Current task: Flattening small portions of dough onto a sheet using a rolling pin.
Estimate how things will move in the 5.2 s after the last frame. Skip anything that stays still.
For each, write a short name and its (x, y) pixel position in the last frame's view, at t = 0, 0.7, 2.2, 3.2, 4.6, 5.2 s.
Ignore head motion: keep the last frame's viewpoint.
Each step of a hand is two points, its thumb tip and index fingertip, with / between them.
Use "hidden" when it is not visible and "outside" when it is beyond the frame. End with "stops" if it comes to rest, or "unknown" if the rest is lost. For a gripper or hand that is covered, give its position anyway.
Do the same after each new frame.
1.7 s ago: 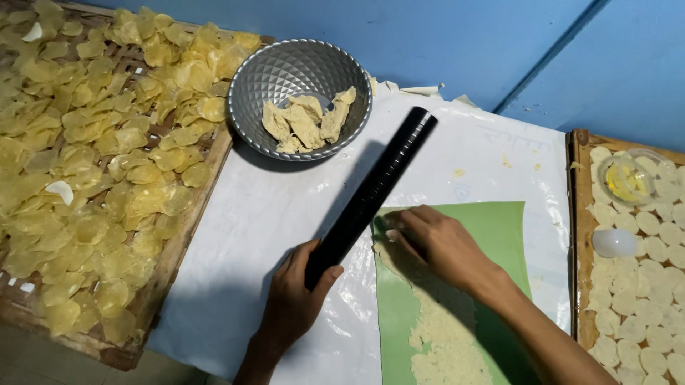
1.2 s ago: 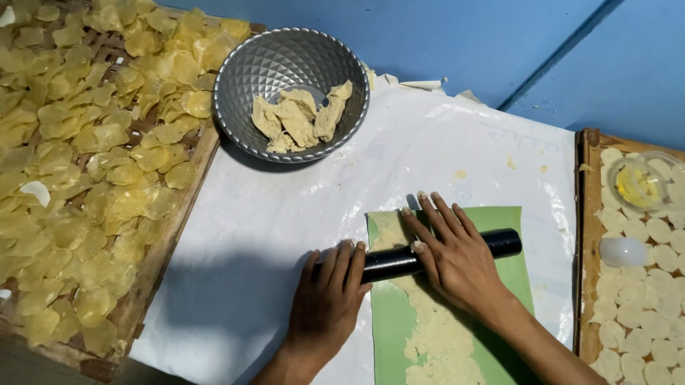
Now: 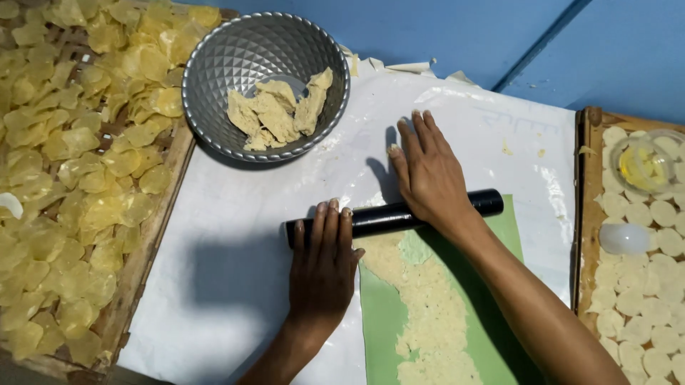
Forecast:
black rolling pin: (394, 218) (378, 187) (370, 172) (333, 207) (369, 228) (401, 236)
left hand: (361, 241)/(343, 204) (346, 216)/(336, 178) (339, 220)/(312, 190) (305, 280)/(282, 256) (330, 295)/(313, 267) (352, 293)/(332, 262)
right hand: (390, 148)/(399, 120) (403, 157)/(405, 135) (414, 96)/(416, 75) (374, 209)/(372, 207) (404, 276)/(398, 262) (411, 290)/(405, 259)

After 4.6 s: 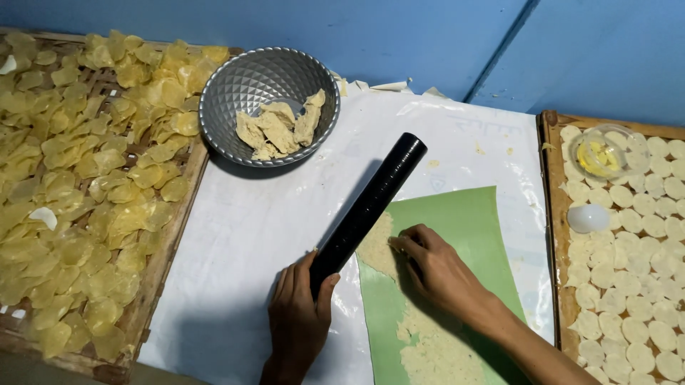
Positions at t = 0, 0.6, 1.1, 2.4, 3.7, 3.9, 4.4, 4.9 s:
black rolling pin: (362, 215) (390, 218) (417, 235) (396, 200) (377, 211) (384, 211) (389, 212) (390, 211)
elongated lump of dough: (308, 119) (308, 119) (308, 119) (308, 119) (295, 134) (290, 130) (431, 124) (488, 136)
left hand: (331, 277)/(314, 254) (350, 273)/(331, 246) (371, 275)/(355, 242) (361, 194)/(341, 172) (355, 203)/(347, 192) (368, 215)/(351, 192) (375, 223)/(352, 192) (378, 223)/(354, 192)
right hand: (397, 256)/(390, 246) (403, 266)/(395, 239) (441, 260)/(436, 239) (389, 146)/(399, 125) (314, 134)/(320, 122) (296, 135)/(299, 121) (455, 122)/(455, 115) (502, 143)/(512, 140)

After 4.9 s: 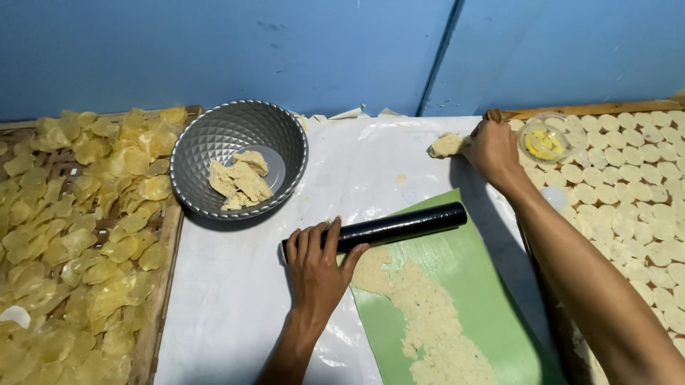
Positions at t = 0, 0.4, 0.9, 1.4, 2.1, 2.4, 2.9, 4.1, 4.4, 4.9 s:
black rolling pin: (377, 232) (376, 234) (375, 232) (381, 228) (360, 195) (363, 198) (382, 213) (384, 244) (380, 238) (386, 259)
elongated lump of dough: (449, 145) (457, 136) (445, 172) (450, 166) stops
left hand: (368, 246)/(339, 221) (367, 247)/(339, 221) (368, 246)/(339, 223) (358, 250)/(336, 223) (337, 238)/(306, 223) (341, 239)/(309, 224) (352, 251)/(325, 231) (368, 263)/(349, 229) (362, 240)/(338, 210) (370, 290)/(356, 255)
right hand: (464, 149)/(472, 144) (478, 143)/(483, 126) (474, 186)/(470, 179) (484, 206)/(487, 161) (390, 259)/(379, 239) (395, 259)/(397, 249) (411, 274)/(391, 246) (396, 207)/(387, 177) (392, 195)/(387, 164) (404, 238)/(400, 195)

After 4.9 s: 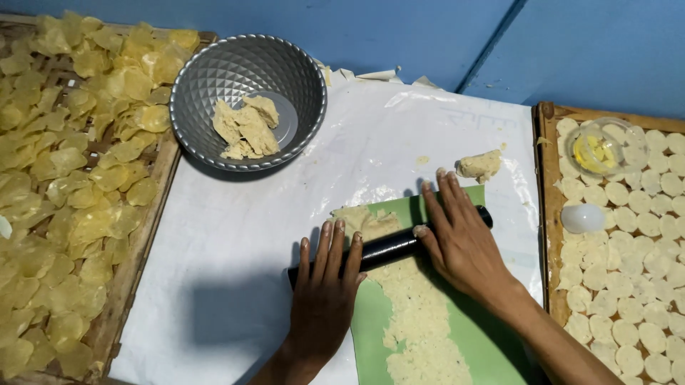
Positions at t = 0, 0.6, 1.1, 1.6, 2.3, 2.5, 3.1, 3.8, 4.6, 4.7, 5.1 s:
black rolling pin: (390, 248) (389, 211) (392, 227) (389, 202) (396, 173) (391, 169) (348, 177) (328, 203) (364, 214) (387, 224) (378, 223)
left hand: (365, 275)/(359, 237) (366, 208)/(345, 176) (375, 241)/(351, 200) (365, 176)/(342, 142) (358, 192)/(350, 158) (350, 194)/(336, 170) (300, 239)/(296, 228) (283, 269)/(286, 255) (331, 277)/(310, 244) (346, 274)/(326, 234) (358, 251)/(333, 209)
right hand: (415, 230)/(422, 182) (382, 182)/(382, 150) (388, 219)/(392, 176) (381, 169)/(382, 140) (427, 113)/(419, 91) (430, 148)/(423, 125) (390, 195)/(386, 178) (430, 231)/(434, 224) (450, 224)/(455, 195) (437, 215)/(445, 188) (380, 200)/(377, 166)

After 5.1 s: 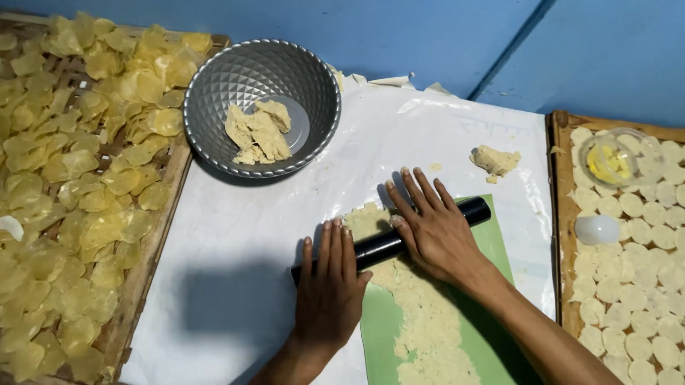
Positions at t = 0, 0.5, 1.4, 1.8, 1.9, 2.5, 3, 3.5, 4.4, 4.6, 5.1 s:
black rolling pin: (392, 243) (392, 228) (386, 204) (389, 197) (383, 192) (377, 164) (371, 162) (371, 158) (371, 158) (369, 151) (354, 141)
left hand: (370, 271)/(346, 228) (373, 231)/(345, 195) (345, 207)/(331, 185) (352, 229)/(336, 194) (351, 229)/(331, 195) (337, 229)/(314, 198) (334, 225)/(310, 197) (332, 224)/(308, 197) (332, 223)/(308, 197) (329, 224)/(304, 196) (320, 223)/(293, 195)
right hand: (394, 220)/(391, 183) (390, 194)/(391, 157) (377, 127)/(389, 101) (424, 128)/(406, 110) (437, 144)/(423, 124) (387, 216)/(392, 216) (377, 208)/(385, 216) (377, 200)/(379, 192) (444, 241)/(444, 215) (373, 228)/(373, 210) (346, 225)/(349, 214)

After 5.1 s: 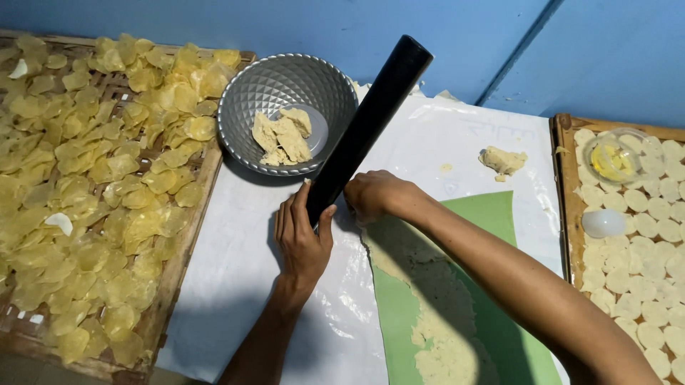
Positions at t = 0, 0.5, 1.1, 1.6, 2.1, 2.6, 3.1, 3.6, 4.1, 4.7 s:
black rolling pin: (364, 129) (365, 131) (363, 132) (376, 140) (434, 193) (443, 215) (434, 215) (437, 223) (444, 264) (436, 236)
left hand: (334, 206)/(309, 182) (334, 207)/(310, 181) (334, 209)/(309, 185) (345, 211)/(320, 187) (376, 238)/(360, 206) (386, 252)/(373, 222) (377, 254)/(364, 224) (378, 258)/(366, 226) (388, 274)/(394, 238) (419, 213)/(404, 177)
right hand: (357, 215)/(360, 206) (359, 244)/(368, 229) (382, 194)/(381, 187) (447, 247)/(445, 238) (445, 264)/(437, 246) (453, 267)/(451, 256) (459, 258)/(454, 237) (453, 271)/(450, 238) (507, 278)/(506, 257) (468, 217)/(478, 185)

